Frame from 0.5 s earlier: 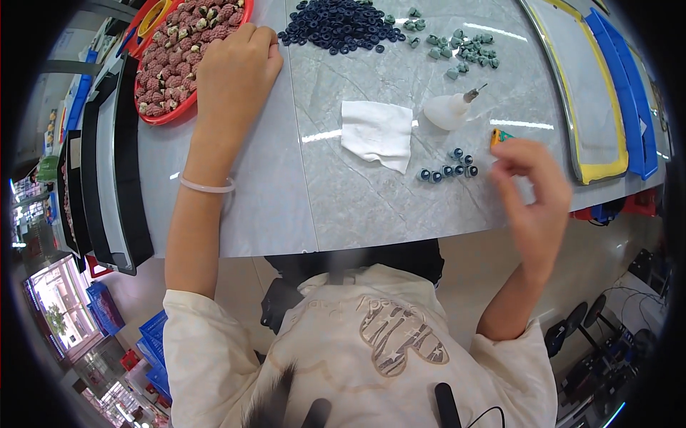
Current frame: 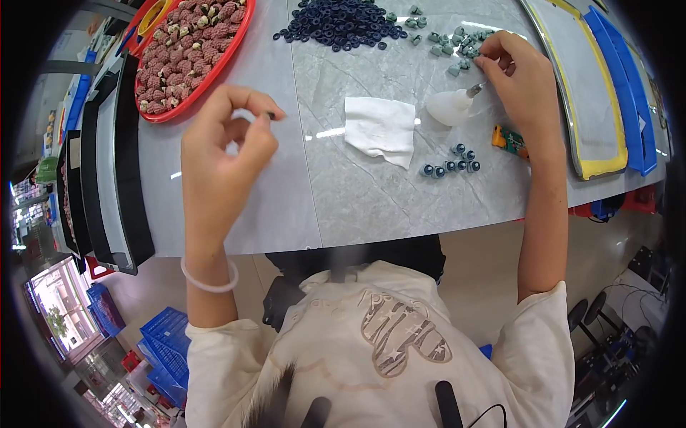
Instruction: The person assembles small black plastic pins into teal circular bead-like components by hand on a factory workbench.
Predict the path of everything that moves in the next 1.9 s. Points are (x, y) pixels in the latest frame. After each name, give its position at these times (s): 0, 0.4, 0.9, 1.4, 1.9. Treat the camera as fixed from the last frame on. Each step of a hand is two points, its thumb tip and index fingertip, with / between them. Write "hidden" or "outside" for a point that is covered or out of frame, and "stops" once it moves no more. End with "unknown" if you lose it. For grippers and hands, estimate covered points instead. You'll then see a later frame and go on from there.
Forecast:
small dark plastic ring: (270, 116) (318, 177) (388, 229) (402, 249) (402, 240)
small teal bead-like component: (478, 56) (543, 76) (446, 215) (420, 234) (414, 231)
left hand: (266, 121)/(263, 116) (306, 181)/(299, 177) (379, 240)/(364, 218) (411, 266)/(385, 232) (413, 262)/(382, 222)
right hand: (487, 56)/(493, 51) (545, 87)/(540, 71) (449, 232)/(459, 196) (417, 256)/(435, 229) (410, 259)/(428, 225)

